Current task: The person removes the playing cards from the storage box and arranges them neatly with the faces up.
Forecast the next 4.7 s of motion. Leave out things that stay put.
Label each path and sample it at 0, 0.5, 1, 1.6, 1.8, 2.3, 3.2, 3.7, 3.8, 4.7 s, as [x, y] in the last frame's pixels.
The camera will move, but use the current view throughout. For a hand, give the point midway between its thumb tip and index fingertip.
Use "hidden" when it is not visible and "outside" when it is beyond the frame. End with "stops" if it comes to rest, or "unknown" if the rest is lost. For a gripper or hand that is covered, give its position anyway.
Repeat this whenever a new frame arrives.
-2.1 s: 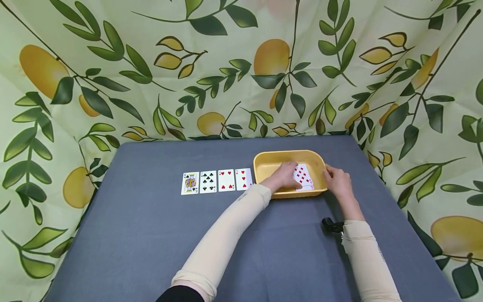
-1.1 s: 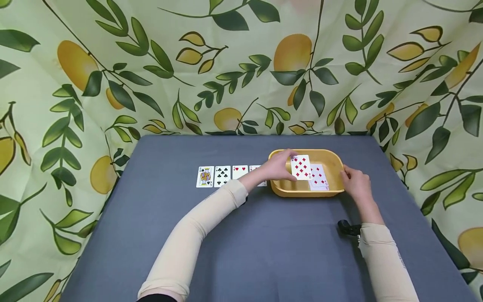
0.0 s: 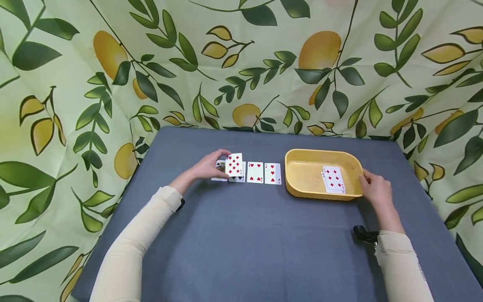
nine of diamonds playing card: [234, 164] [213, 168] [203, 171] stops
left hand: [232, 166] [210, 170] [200, 171] [201, 171] [201, 170] [202, 170] [205, 161] [225, 157] [231, 157] [291, 156]

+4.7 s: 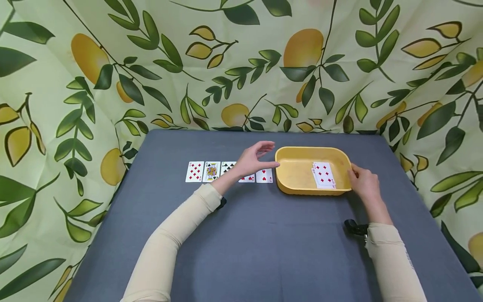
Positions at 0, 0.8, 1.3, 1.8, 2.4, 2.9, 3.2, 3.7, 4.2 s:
six of diamonds playing card: [325, 174] [325, 174] [325, 175] [326, 174] [326, 174] [324, 168] [305, 167] [265, 187] [263, 199]
left hand: [280, 154] [326, 170] [327, 175] [327, 174] [326, 175] [322, 169] [303, 168] [264, 189] [263, 201]

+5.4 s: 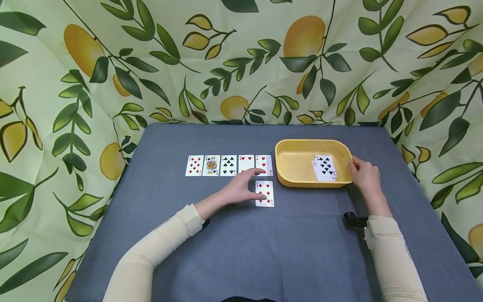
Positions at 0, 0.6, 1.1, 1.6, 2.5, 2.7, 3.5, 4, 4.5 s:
eight of clubs playing card: [325, 167] [325, 167] [325, 167] [325, 167] [329, 167] [328, 167] [310, 159] [265, 175] [243, 190]
left hand: [268, 185] [285, 168] [314, 161] [330, 165] [329, 168] [329, 169] [310, 162] [264, 176] [241, 191]

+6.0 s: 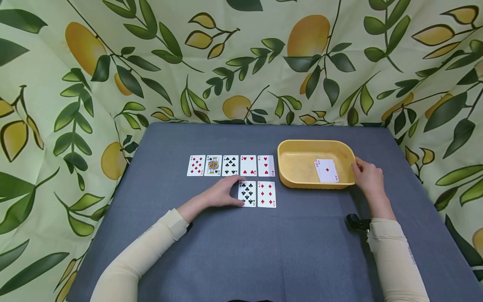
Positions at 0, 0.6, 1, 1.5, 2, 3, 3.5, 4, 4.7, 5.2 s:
ace of diamonds playing card: [327, 170] [327, 170] [327, 170] [327, 170] [327, 170] [327, 170] [329, 171] [329, 171] [319, 163] [285, 168]
left hand: [247, 192] [252, 181] [261, 171] [280, 164] [312, 163] [334, 170] [331, 173] [332, 173] [320, 165] [285, 170]

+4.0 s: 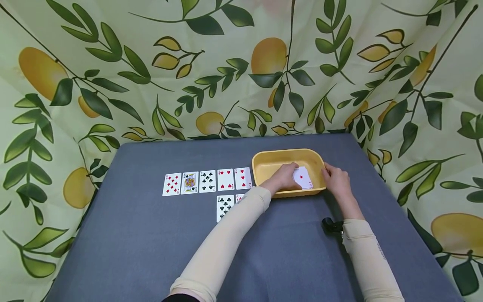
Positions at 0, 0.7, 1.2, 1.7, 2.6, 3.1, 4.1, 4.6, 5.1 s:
ace of diamonds playing card: [302, 177] [291, 170] [259, 178] [219, 196] [202, 209] stops
left hand: [304, 178] [292, 172] [259, 179] [219, 199] [202, 212] [203, 210] [209, 200] [220, 184] [246, 173]

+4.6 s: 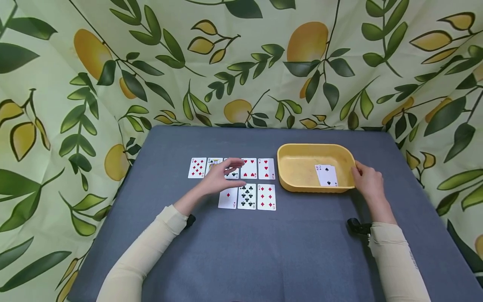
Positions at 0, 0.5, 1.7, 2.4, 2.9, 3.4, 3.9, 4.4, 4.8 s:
two of spades playing card: [327, 175] [327, 175] [327, 175] [329, 176] [329, 176] [328, 173] [308, 166] [274, 167] [241, 179]
left hand: [246, 174] [273, 164] [333, 170] [332, 175] [332, 176] [331, 173] [309, 165] [274, 168] [239, 180]

